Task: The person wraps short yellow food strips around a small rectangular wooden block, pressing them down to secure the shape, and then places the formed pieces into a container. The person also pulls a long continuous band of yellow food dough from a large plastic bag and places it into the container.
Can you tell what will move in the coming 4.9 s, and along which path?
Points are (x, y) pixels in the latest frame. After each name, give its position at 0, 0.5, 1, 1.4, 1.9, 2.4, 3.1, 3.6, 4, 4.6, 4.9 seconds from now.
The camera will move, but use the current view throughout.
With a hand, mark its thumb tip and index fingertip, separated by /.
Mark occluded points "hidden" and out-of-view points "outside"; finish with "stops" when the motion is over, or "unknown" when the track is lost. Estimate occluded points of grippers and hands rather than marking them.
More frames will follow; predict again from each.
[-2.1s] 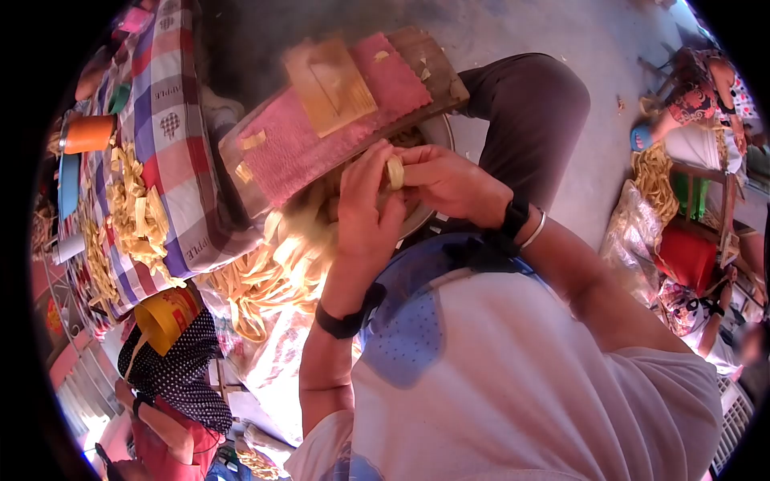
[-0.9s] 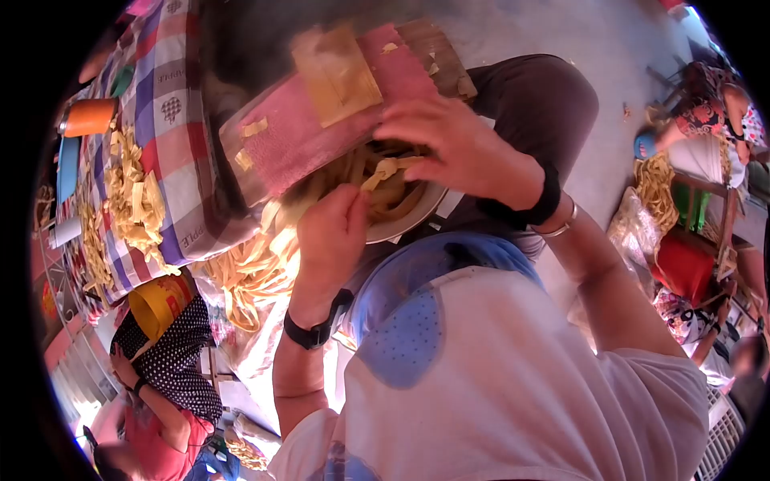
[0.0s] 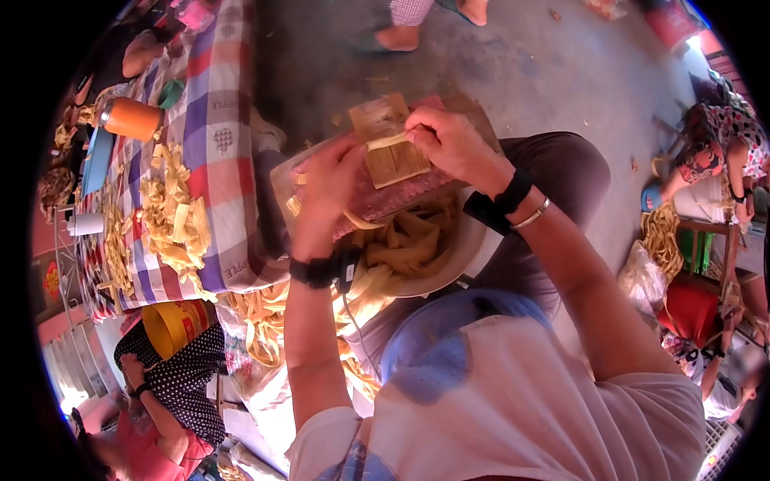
long yellow food strip: (387, 142) (393, 206) (421, 201) (456, 197) (442, 217) (447, 211) (438, 239) (445, 228) (440, 246) (395, 167) (383, 151)
left hand: (361, 142)/(363, 140) (362, 214)/(361, 211) (427, 272)/(420, 270) (472, 229)/(472, 220) (426, 225)/(429, 208) (443, 224)/(437, 215) (418, 253)/(417, 246) (440, 259)/(439, 258) (429, 255)/(432, 259) (364, 183)/(368, 180) (355, 152)/(355, 147)
right hand: (412, 129)/(410, 123) (446, 211)/(439, 200) (467, 264)/(475, 267) (469, 198)/(474, 203) (446, 210)/(442, 213) (447, 223)/(443, 215) (460, 242)/(440, 213) (463, 233)/(454, 224) (454, 253)/(424, 231) (430, 157)/(424, 155) (412, 138)/(410, 134)

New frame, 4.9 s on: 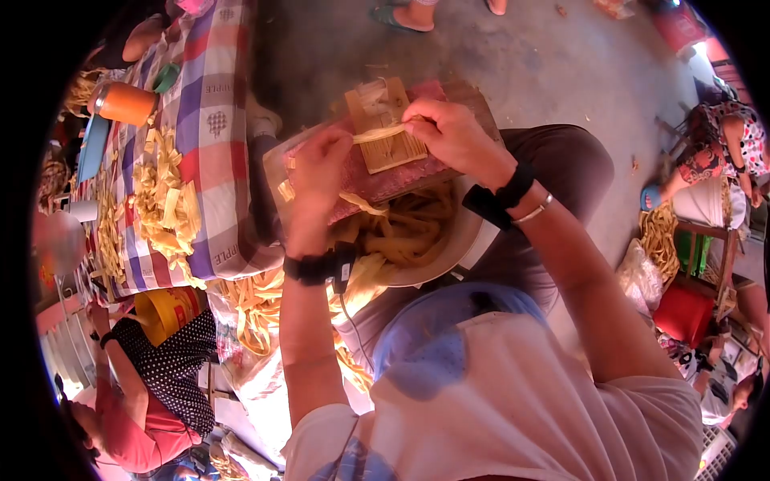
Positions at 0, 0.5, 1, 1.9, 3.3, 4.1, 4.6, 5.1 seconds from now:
long yellow food strip: (378, 135) (403, 204) (438, 301) (441, 227) (432, 216) (380, 130) (395, 189) (414, 275)
left hand: (349, 135)/(349, 131) (390, 200)/(386, 198) (512, 370)/(508, 358) (424, 235)/(433, 219) (397, 232)/(399, 225) (344, 138)/(345, 132) (356, 182)/(354, 178) (494, 347)/(504, 322)
right hand: (409, 122)/(407, 118) (416, 188)/(408, 175) (527, 280)/(536, 269) (441, 221)/(428, 218) (457, 212)/(457, 199) (414, 119)/(408, 117) (421, 189)/(412, 177) (482, 248)/(486, 255)

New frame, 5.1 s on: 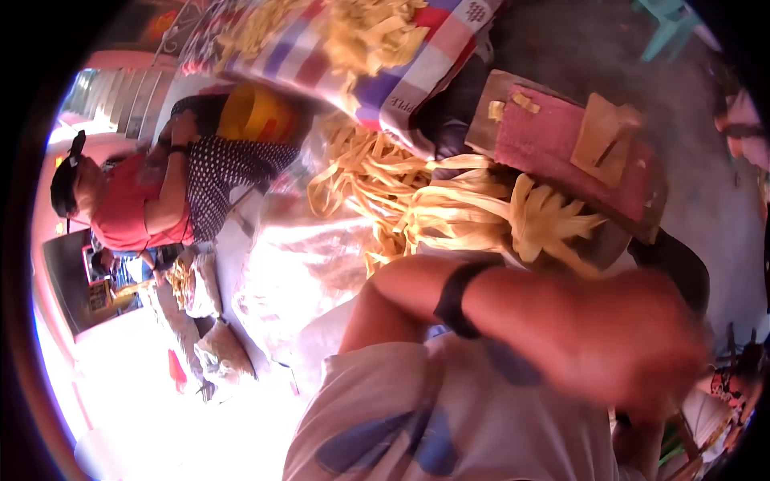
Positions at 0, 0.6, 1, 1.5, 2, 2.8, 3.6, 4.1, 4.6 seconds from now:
long yellow food strip: (577, 262) (632, 241) (591, 231) (605, 227) (600, 234) (606, 153) hidden hidden hidden
left hand: (650, 347)/(658, 336) (619, 257)/(625, 253) (589, 245)/(609, 231) (607, 223)/(601, 230) (580, 236)/(579, 232) (588, 137)/(590, 138) (599, 213)/(608, 204) (687, 351)/(681, 344) (626, 266)/(639, 260)
right hand: (611, 287)/(609, 295) (643, 238)/(638, 218) (590, 267)/(590, 243) (611, 230)/(613, 226) (612, 246)/(618, 216) (626, 167)/(623, 164) (599, 208)/(597, 190) (687, 286)/(695, 265) (636, 248)/(642, 232)

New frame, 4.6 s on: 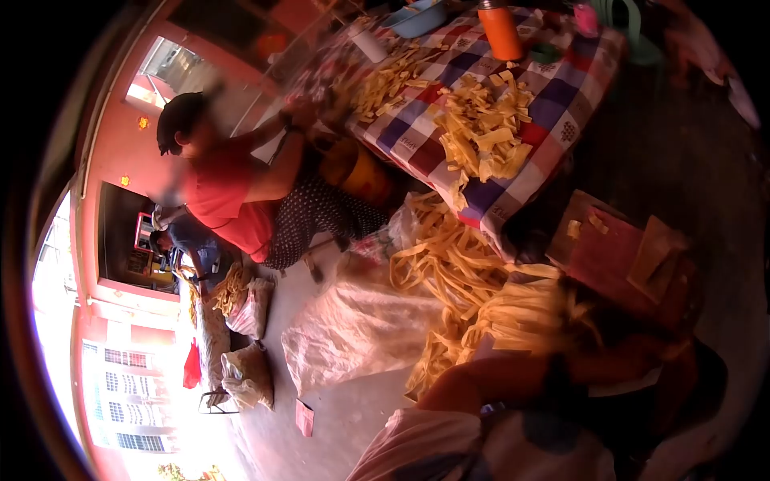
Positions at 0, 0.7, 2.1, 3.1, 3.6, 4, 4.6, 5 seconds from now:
long yellow food strip: hidden hidden (655, 261) (697, 418) (664, 357) (646, 351) (630, 343) (638, 350)
left hand: (658, 367)/(669, 362) (652, 338)/(653, 329) (643, 243)/(644, 243) (685, 391)/(682, 390) (648, 365)/(650, 357) (641, 360)/(651, 348) (615, 345)/(614, 346) (629, 341)/(634, 340)
right hand: (669, 353)/(677, 339) (661, 342)/(664, 332) (673, 274)/(670, 270) (711, 424)/(715, 425) (669, 351)/(674, 338) (634, 358)/(636, 346) (668, 340)/(681, 324) (642, 360)/(646, 351)

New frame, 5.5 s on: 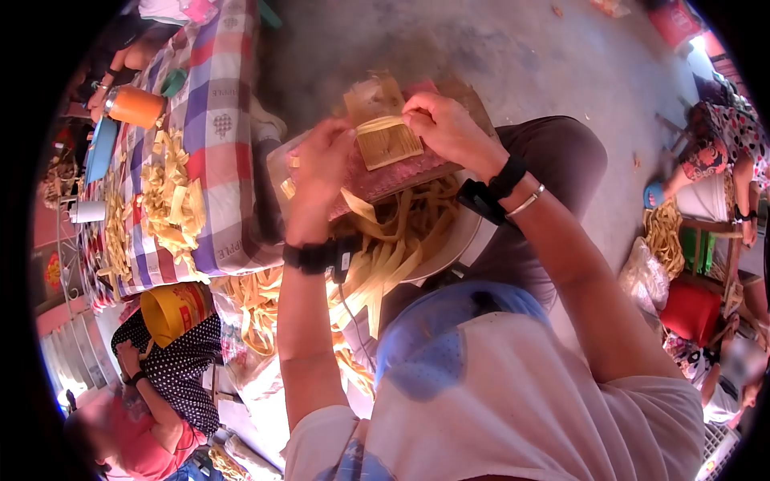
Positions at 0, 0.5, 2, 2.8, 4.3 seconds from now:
long yellow food strip: (379, 124) (398, 182) (442, 176) (422, 184) (431, 205)
left hand: (351, 128)/(353, 125) (357, 155)/(359, 145) (443, 198)/(446, 194) (420, 188)/(420, 185) (406, 216)/(406, 206)
right hand: (406, 114)/(405, 115) (419, 175)/(410, 168) (445, 176)/(435, 165) (438, 183)/(434, 177) (450, 210)/(426, 184)

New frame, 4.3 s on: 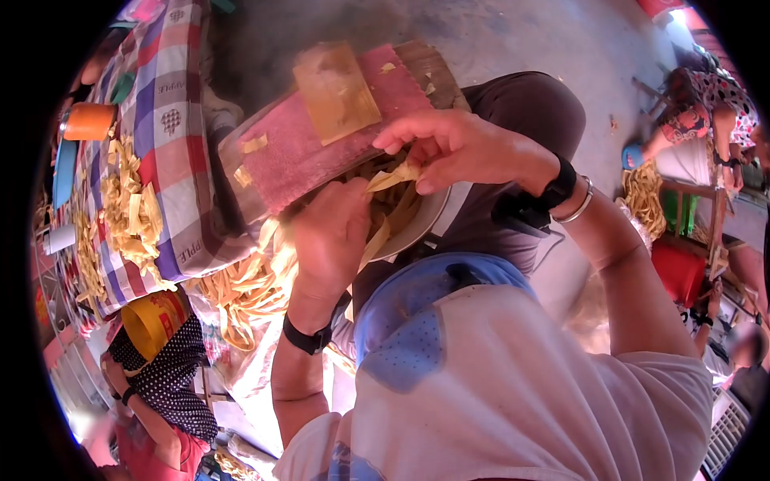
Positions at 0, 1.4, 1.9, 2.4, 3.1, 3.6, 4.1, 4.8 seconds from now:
long yellow food strip: (392, 178) (391, 106) (377, 168) (361, 256) (423, 214) (419, 258) (413, 230) (400, 261)
left hand: (365, 193)/(364, 182) (283, 128)/(288, 122) (406, 227)/(398, 199) (459, 229)/(444, 224) (435, 249)/(443, 230) (411, 267)/(418, 249) (400, 231)/(393, 226) (383, 272)/(387, 270)
right hand: (413, 182)/(384, 155) (394, 90)/(387, 100) (385, 212)/(372, 190) (463, 206)/(454, 176) (416, 215)/(403, 188) (414, 257)/(398, 255) (424, 237)/(426, 229) (413, 262)/(412, 247)

